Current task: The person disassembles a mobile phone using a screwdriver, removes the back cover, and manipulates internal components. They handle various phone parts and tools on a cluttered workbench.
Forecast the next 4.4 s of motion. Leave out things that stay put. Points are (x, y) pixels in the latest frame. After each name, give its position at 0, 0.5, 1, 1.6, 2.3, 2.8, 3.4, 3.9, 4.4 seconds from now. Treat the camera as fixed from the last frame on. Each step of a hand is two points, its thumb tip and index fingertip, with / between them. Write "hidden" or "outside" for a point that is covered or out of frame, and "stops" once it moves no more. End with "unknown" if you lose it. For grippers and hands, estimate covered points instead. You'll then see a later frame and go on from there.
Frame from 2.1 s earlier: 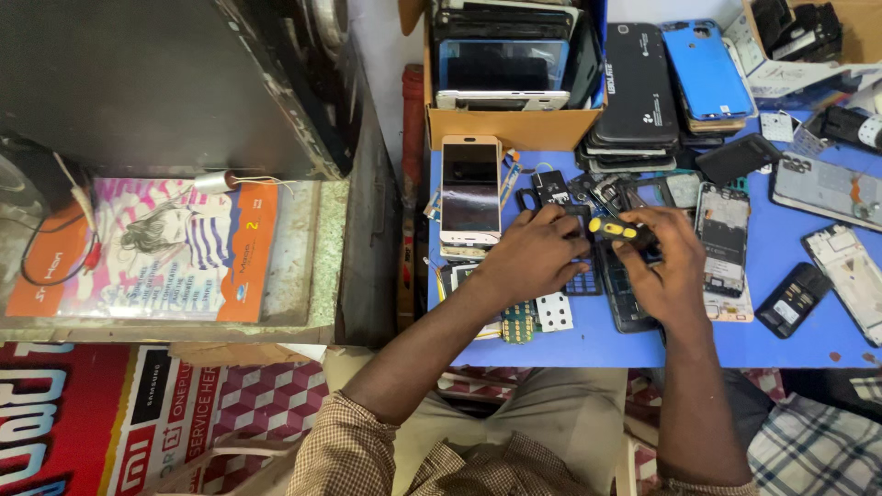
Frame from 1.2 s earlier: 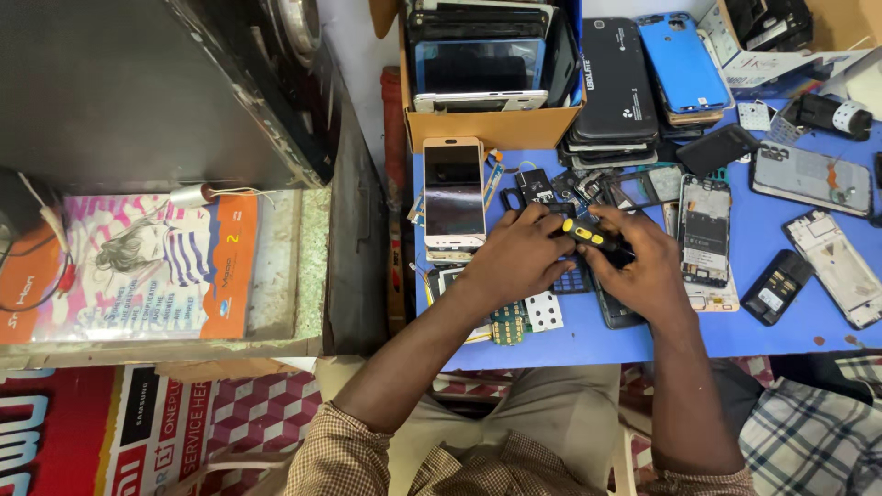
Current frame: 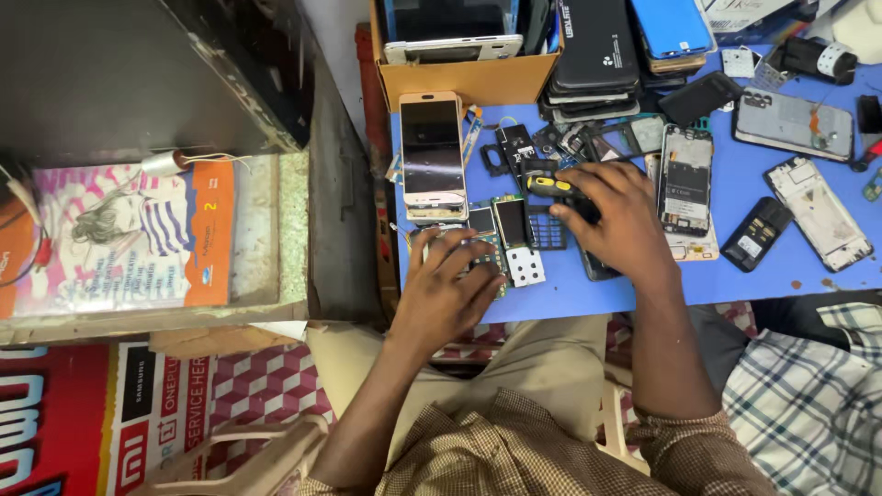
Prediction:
black and yellow screwdriver: (562, 189) (556, 179) (556, 178) (553, 179) (553, 179) (553, 179) (562, 165) (569, 153) (572, 153)
small white battery: hidden hidden hidden (469, 244) (467, 252) (481, 262) (528, 207) (546, 201) (546, 202)
flat black battery with white label: hidden hidden hidden hidden (437, 265) (447, 256) (449, 256) (503, 225) (497, 217)
phone board with screen and white keypad: (518, 241) (518, 241) (518, 241) (525, 229) (514, 205) (550, 235) stops
black phone front frame: hidden (660, 259) (665, 254) (633, 229) stops
left hand: (499, 282)/(491, 272) (513, 290)/(510, 242) (527, 287)/(517, 237) (507, 298)/(497, 271) (453, 296)/(418, 235) (460, 299)/(433, 240) (448, 295)/(425, 244) (503, 268)/(490, 225) (500, 259)/(495, 238)
right hand: (552, 212)/(562, 175) (542, 235)/(564, 178) (545, 230)/(567, 175) (521, 246)/(532, 213) (470, 284)/(461, 243) (483, 289)/(468, 245) (525, 239)/(525, 199) (551, 230)/(561, 191) (554, 223)/(564, 187)

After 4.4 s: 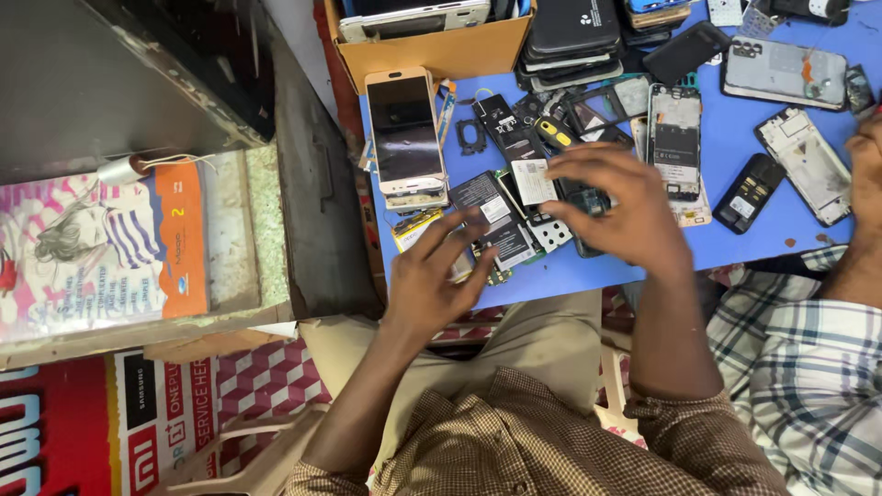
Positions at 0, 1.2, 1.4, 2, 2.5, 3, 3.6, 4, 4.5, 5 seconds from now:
black and yellow screwdriver: (557, 134) (543, 125) (554, 134) (597, 112) (617, 105) (636, 98) (670, 86) (701, 72) (562, 121) (578, 90)
teal keypad phone: (597, 120) (597, 120) (597, 120) (597, 120) (600, 116) (592, 117) (614, 110) (616, 123) (614, 110) (614, 110)
black phone housing with keypad: hidden hidden hidden hidden hidden hidden hidden hidden (564, 175) (549, 146)
left hand: (489, 250)/(482, 229) (386, 226)/(353, 191) (403, 255)/(395, 250) (435, 272)/(427, 268) (485, 320)/(479, 320) (523, 348)/(519, 345) (519, 345)/(516, 339) (516, 343)/(514, 335) (511, 341)/(509, 334) (508, 343)/(507, 336)
right hand: (542, 208)/(551, 169) (538, 179)/(548, 143) (599, 173)/(615, 137) (628, 136)/(629, 121) (599, 162)/(625, 128) (619, 146)/(633, 138) (658, 114)/(659, 125) (654, 117)/(663, 101) (516, 210)/(558, 159) (545, 162)/(566, 139)

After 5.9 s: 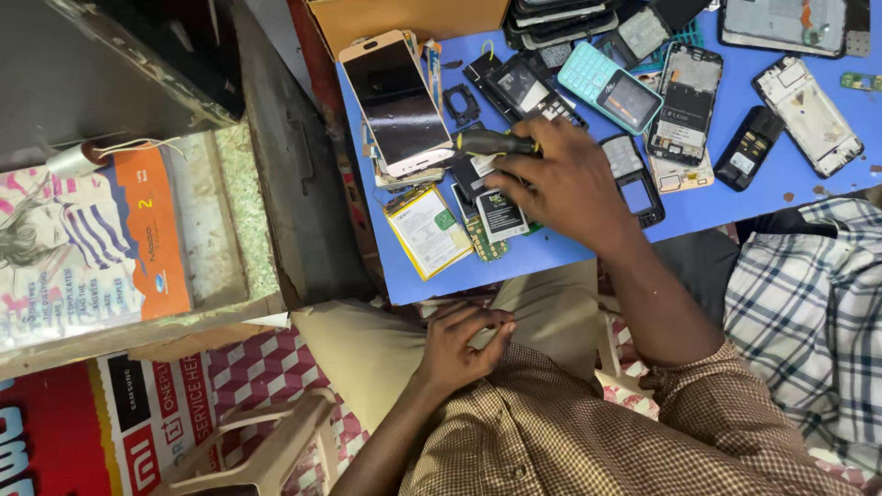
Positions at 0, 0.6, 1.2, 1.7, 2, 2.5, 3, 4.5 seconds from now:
black and yellow screwdriver: (493, 142) (666, 144) (649, 169) (691, 133) (642, 201) (614, 202) (648, 154) (699, 90)
black keypad phone without back cover: (598, 179) (598, 179) (631, 153) (642, 131) (601, 150) (522, 181) (520, 190) (540, 166)
flat black battery with white label: (475, 172) (495, 141) (495, 141) (495, 141) (495, 141) (495, 141) (495, 141) hidden
black battery with silver border: (500, 215) (531, 193) stops
left hand: (508, 325)/(506, 319) (503, 272)/(498, 252) (511, 253)/(499, 231) (551, 279)/(540, 263) (543, 226)/(530, 174) (436, 172)/(539, 188) (452, 176)/(541, 216) (459, 165)/(527, 153)
right hand: (489, 193)/(498, 164) (613, 202)/(642, 167) (604, 210)/(633, 176) (670, 167)/(662, 186) (602, 222)/(616, 226) (569, 264)/(586, 250) (639, 202)/(681, 142) (664, 111)/(752, 72)

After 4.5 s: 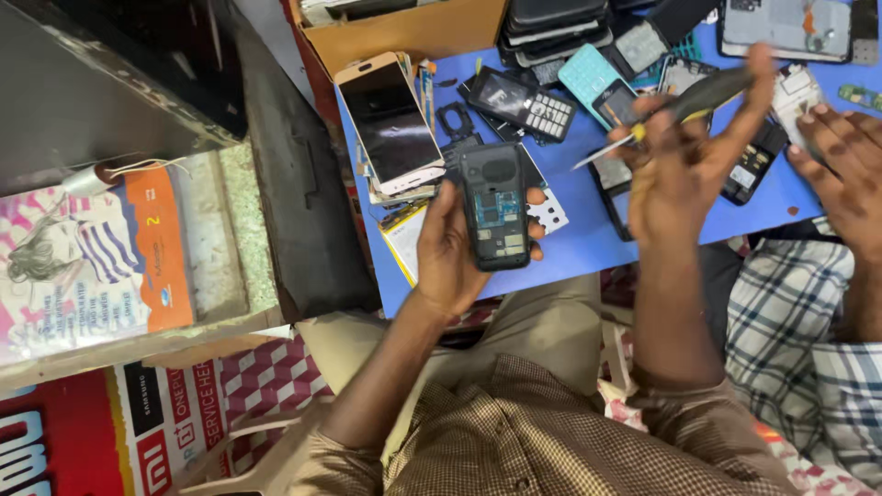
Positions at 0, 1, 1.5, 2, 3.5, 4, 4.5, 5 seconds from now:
black and yellow screwdriver: (696, 101) outside outside outside (582, 17) (579, 30) (567, 45) (550, 69)
black keypad phone without back cover: (495, 205) (548, 129) (508, 174) (503, 162) (502, 174) stops
left hand: (444, 182)/(513, 169) (545, 64)/(577, 87) (498, 141)/(525, 133) (480, 129)/(508, 110) (476, 134)/(518, 113) (471, 132)/(517, 111) (474, 133)/(512, 109) (472, 134)/(507, 106)
right hand: (658, 123)/(752, 82) outside (578, 32)/outside (562, 23)/outside (534, 69)/outside (531, 81)/outside (527, 90)/(599, 2) (511, 103)/(564, 30)

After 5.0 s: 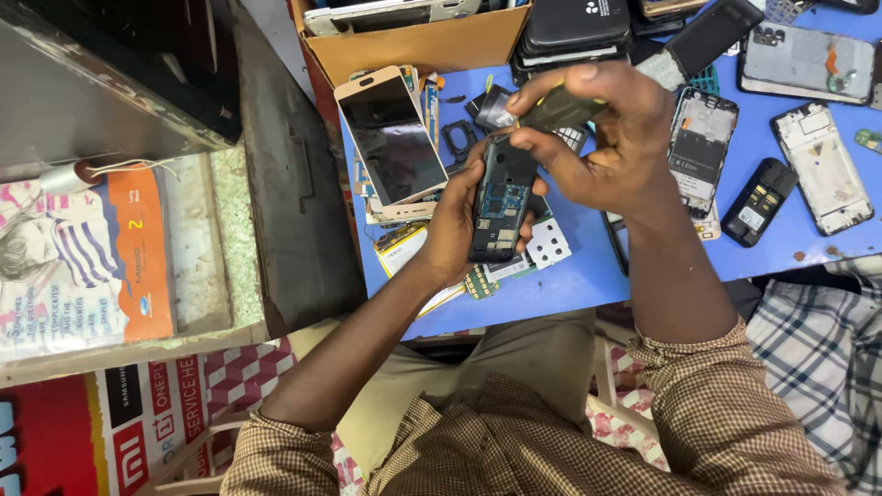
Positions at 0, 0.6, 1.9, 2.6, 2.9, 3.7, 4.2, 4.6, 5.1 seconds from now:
black and yellow screwdriver: (558, 109) (529, 110) (545, 90) (542, 138) (543, 136) (538, 161) (549, 183) (611, 229) (681, 247)
black keypad phone without back cover: (503, 201) (498, 198) (497, 196) (493, 193) (493, 193) (492, 190) (490, 193) (522, 220) (523, 319)
left hand: (476, 160)/(513, 133) (468, 157)/(505, 133) (466, 159)/(496, 125) (460, 162)/(491, 123) (460, 161)/(492, 121) (461, 165)/(490, 122) (460, 166)/(487, 127) (499, 188)/(542, 158) (551, 331)/(546, 270)
right hand: (517, 137)/(575, 74) (491, 160)/(546, 86) (510, 131)/(584, 59) (522, 170)/(555, 123) (546, 165)/(556, 124) (535, 206)/(589, 156) (568, 191)/(582, 199) (629, 258)/(667, 252) (703, 253)/(723, 226)

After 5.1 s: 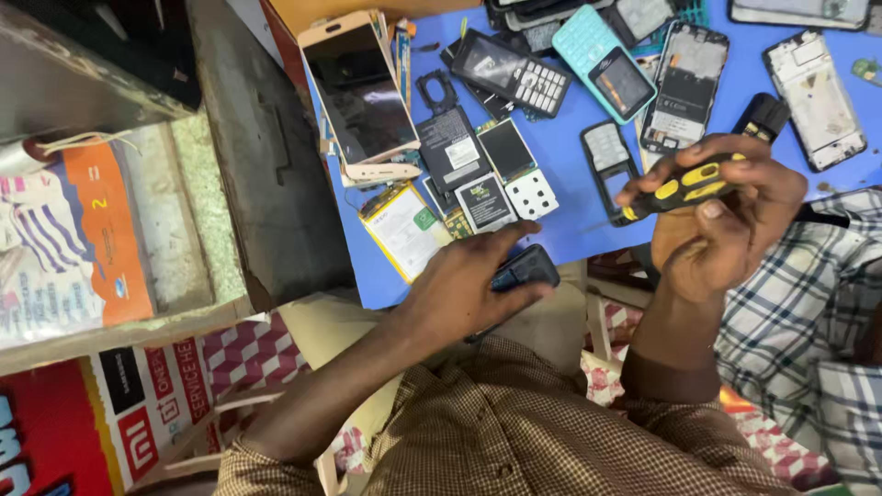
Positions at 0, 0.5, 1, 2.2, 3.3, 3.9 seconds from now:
black and yellow screwdriver: (682, 189) (634, 200) (630, 197) (605, 184) (577, 184) (555, 195)
black keypad phone without back cover: (513, 278) (509, 239) (505, 250) stops
left hand: (543, 289)/(535, 224) (515, 265)/(526, 204) (530, 282)/(516, 222) (524, 271)/(494, 224) (524, 269)/(494, 224) (525, 271)/(495, 233)
right hand: (706, 194)/(730, 162) (654, 207)/(661, 183) (649, 204)/(660, 179) (619, 195)/(634, 167) (591, 193)/(594, 163) (552, 200)/(565, 168)

